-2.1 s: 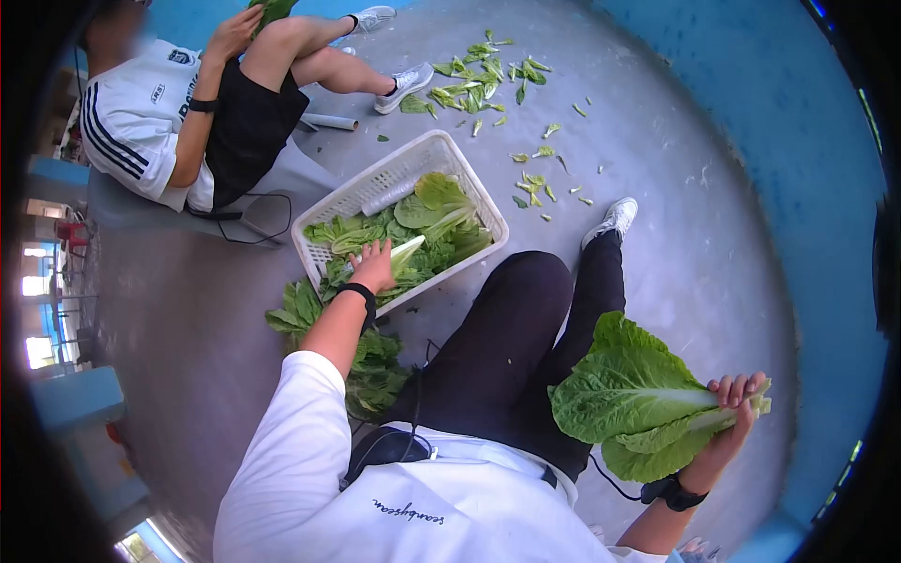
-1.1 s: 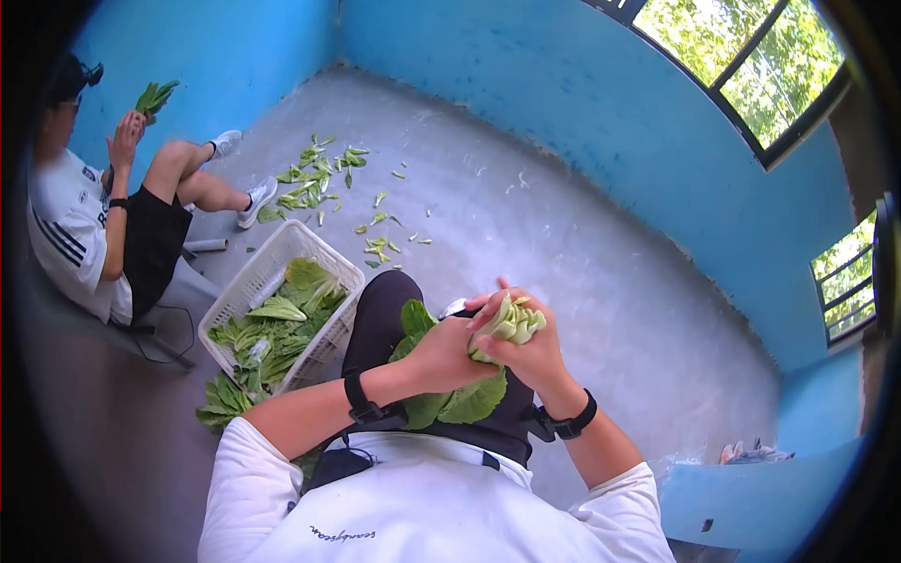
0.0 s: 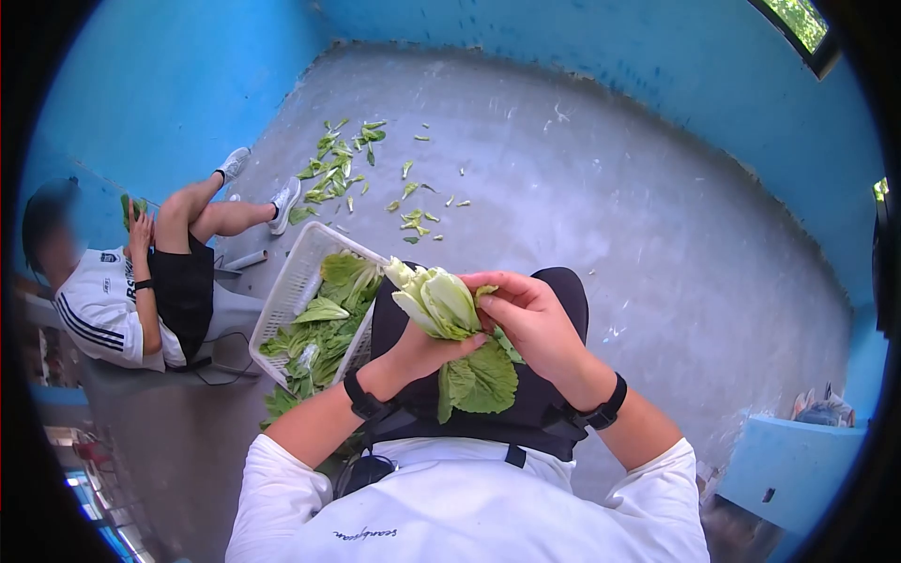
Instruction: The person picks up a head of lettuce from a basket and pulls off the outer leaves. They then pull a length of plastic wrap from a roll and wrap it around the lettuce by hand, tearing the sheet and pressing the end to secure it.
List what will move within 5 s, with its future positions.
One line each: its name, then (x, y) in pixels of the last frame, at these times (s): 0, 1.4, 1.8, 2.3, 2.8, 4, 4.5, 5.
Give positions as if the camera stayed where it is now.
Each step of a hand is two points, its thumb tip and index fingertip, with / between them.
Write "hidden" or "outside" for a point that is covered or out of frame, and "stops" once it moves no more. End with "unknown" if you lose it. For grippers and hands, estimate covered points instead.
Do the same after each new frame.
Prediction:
bunch of green lettuce leaves: (458, 335) (519, 322) (518, 307) (566, 293) (448, 300) (535, 289) (505, 250) (507, 238)
left hand: (483, 338)/(482, 299) (440, 310)/(473, 288) (435, 291)/(473, 280) (340, 308)/(352, 296) (368, 298)/(400, 287) (326, 310)/(329, 307) (325, 294)/(312, 287) (323, 296)/(311, 287)
right hand: (484, 303)/(458, 283) (591, 244)/(582, 243) (616, 227)/(610, 221) (640, 223)/(635, 219) (535, 203)/(527, 202) (596, 213)/(589, 204) (537, 169)/(543, 167) (529, 158)/(535, 154)

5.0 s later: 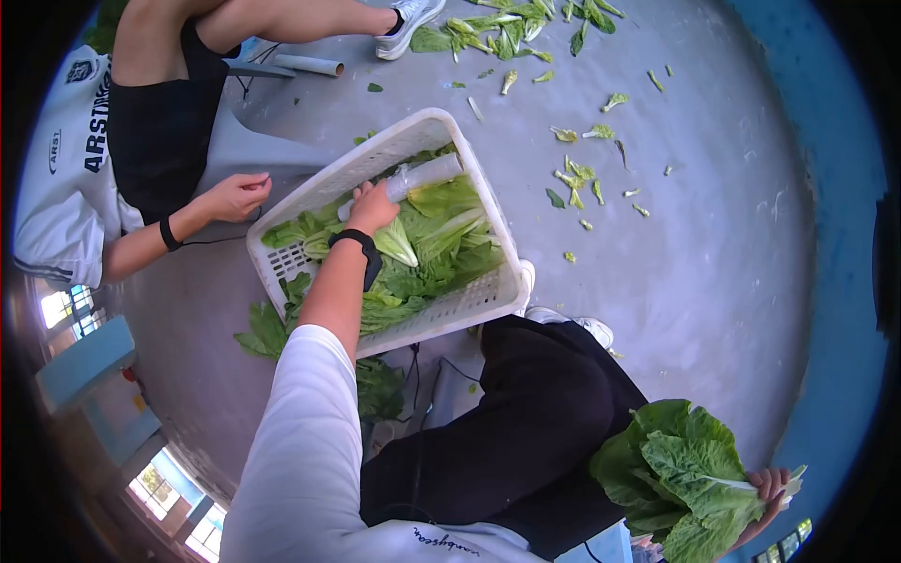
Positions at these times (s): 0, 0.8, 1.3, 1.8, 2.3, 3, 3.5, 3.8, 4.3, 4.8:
bunch of green lettuce leaves: (690, 481) outside outside outside outside outside outside outside outside outside
roll of plastic wrap: (403, 184) (382, 277) outside outside outside outside outside outside outside outside
left hand: (393, 209)/(380, 180) (395, 297)/(372, 268) outside/(475, 549) outside outside outside outside outside outside unknown
right hand: (779, 492)/(785, 480) outside/(718, 553) outside outside outside outside outside outside outside outside

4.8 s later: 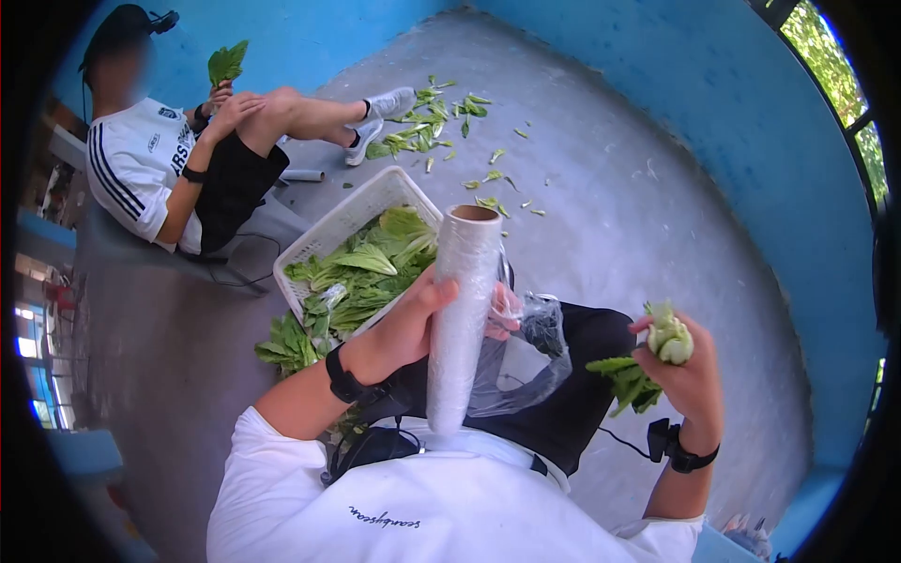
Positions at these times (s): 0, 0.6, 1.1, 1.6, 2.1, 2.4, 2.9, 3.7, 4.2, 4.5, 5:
bunch of green lettuce leaves: (648, 360) (656, 331) (630, 386) (633, 390) (543, 391) (544, 382) (596, 369) (615, 314) (592, 344) (583, 363) (560, 391)
roll of plastic wrap: (462, 317) (486, 316) (470, 332) (441, 365) (453, 399) (456, 376) (501, 333) (529, 308) (520, 334) (500, 338) (451, 383)
left hand: (446, 280)/(501, 278) (474, 266)/(528, 286) (461, 344)/(495, 303) (428, 356)/(474, 316) (441, 401)/(482, 352) (488, 411)/(489, 341) (532, 319)/(523, 285) (561, 327)/(553, 277) (547, 359)/(544, 314) (534, 361)/(525, 300) (485, 385)/(491, 343)
right hand: (637, 357)/(643, 333) (646, 320)/(657, 305) (621, 378)/(635, 362) (630, 371)/(634, 355) (518, 395)/(525, 362) (510, 386)/(522, 368) (573, 388)/(569, 371) (592, 304)/(593, 279) (565, 334)/(573, 322) (558, 353)/(562, 338) (534, 377)/(546, 364)

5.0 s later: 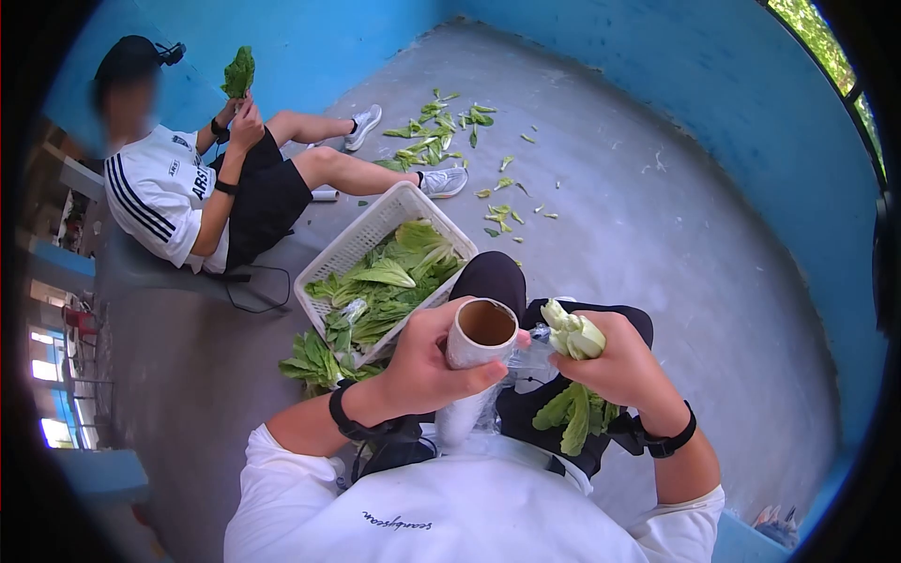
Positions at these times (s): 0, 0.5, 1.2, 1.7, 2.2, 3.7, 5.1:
bunch of green lettuce leaves: (577, 373) (615, 341) (587, 353) (596, 357) (632, 342) (584, 361) (710, 398)
roll of plastic wrap: (472, 366) (506, 339) (549, 356) (514, 365) (414, 303) (424, 314) (332, 283)
left hand: (504, 365)/(507, 327) (519, 342)/(521, 302) (545, 392)/(550, 334) (521, 402)/(523, 339) (383, 285)/(421, 233) (381, 216)/(414, 214) (261, 148)/(296, 157)
right hand: (551, 361)/(562, 348) (596, 317)/(601, 309) (568, 344)/(572, 323) (570, 337)/(574, 323) (624, 311)/(622, 302) (564, 409)/(560, 390) (746, 354)/(742, 350)

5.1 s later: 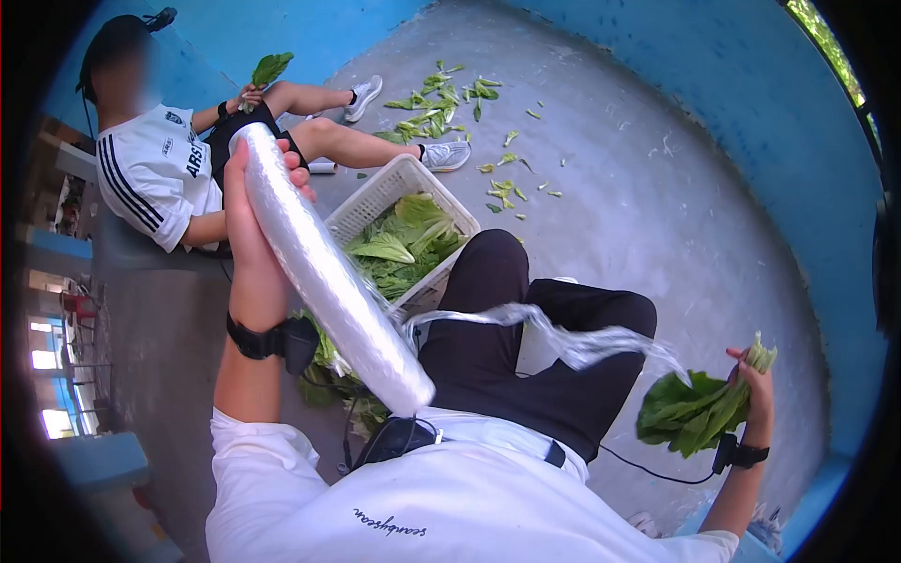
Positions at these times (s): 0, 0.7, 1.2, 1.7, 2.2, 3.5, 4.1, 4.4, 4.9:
bunch of green lettuce leaves: (704, 404) (542, 406) (519, 413) (598, 417) (630, 399) (646, 420) (681, 427) (678, 407) (689, 417)
roll of plastic wrap: (324, 274) (349, 306) (343, 309) (260, 216) (264, 224) (281, 89) stops
clear plastic wrap sheet: hidden hidden hidden (578, 433) (602, 404) (612, 396) (647, 398) (637, 362) (633, 375)
left hand: (242, 140)/(282, 145) (227, 135)/(308, 129) (185, 140)/(320, 125) (171, 200)/(188, 198) (221, 206)/(215, 209) (416, 257)/(422, 211) (593, 382)/(602, 353) (572, 378)/(582, 360) (550, 371)/(551, 362)
right hand: (743, 365)/(739, 360) (538, 437)/(519, 414) (502, 452)/(483, 437) (618, 442)/(613, 425) (657, 406)/(667, 399) (709, 404)/(710, 391) (767, 404)/(756, 403) (754, 387)/(748, 385) (750, 394)/(748, 387)

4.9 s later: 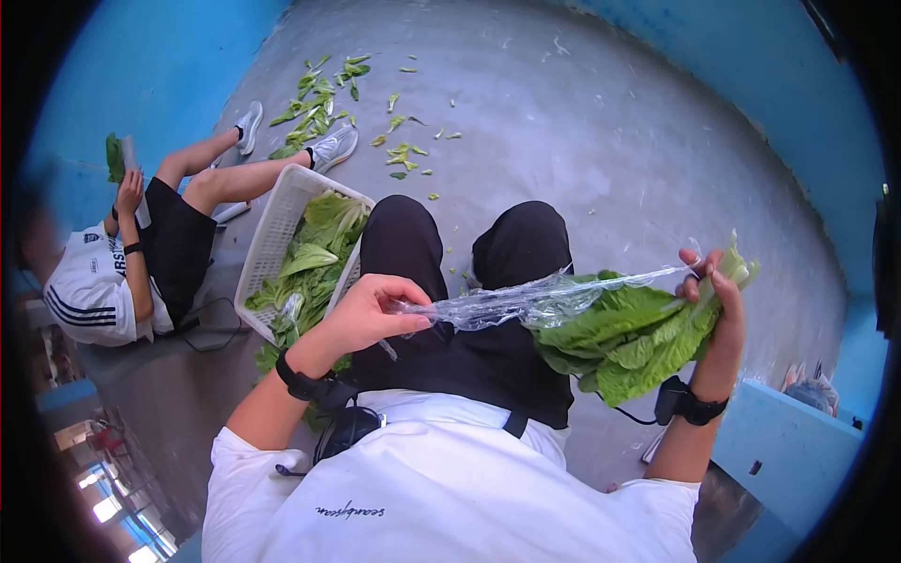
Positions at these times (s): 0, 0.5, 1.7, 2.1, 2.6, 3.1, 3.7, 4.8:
bunch of green lettuce leaves: (641, 327) (617, 321) (618, 332) (576, 303) (595, 285) (599, 294) (609, 316) (620, 314)
clear plastic wrap sheet: (528, 300) (508, 297) (493, 339) (482, 345) (483, 329) (485, 328) (499, 323) (517, 315)
left hand: (428, 326)/(430, 315) (461, 330)/(463, 332) (441, 356)/(446, 339) (439, 355)/(452, 329) (431, 350)/(445, 323) (430, 354)/(442, 330) (452, 339)/(460, 306) (480, 334)/(474, 325)
right hand: (715, 275)/(710, 266) (572, 347)/(574, 327) (590, 328)/(593, 313) (536, 313)/(542, 299) (566, 277)/(577, 267) (571, 293)/(587, 285) (586, 304)/(591, 285) (585, 331)/(591, 314)

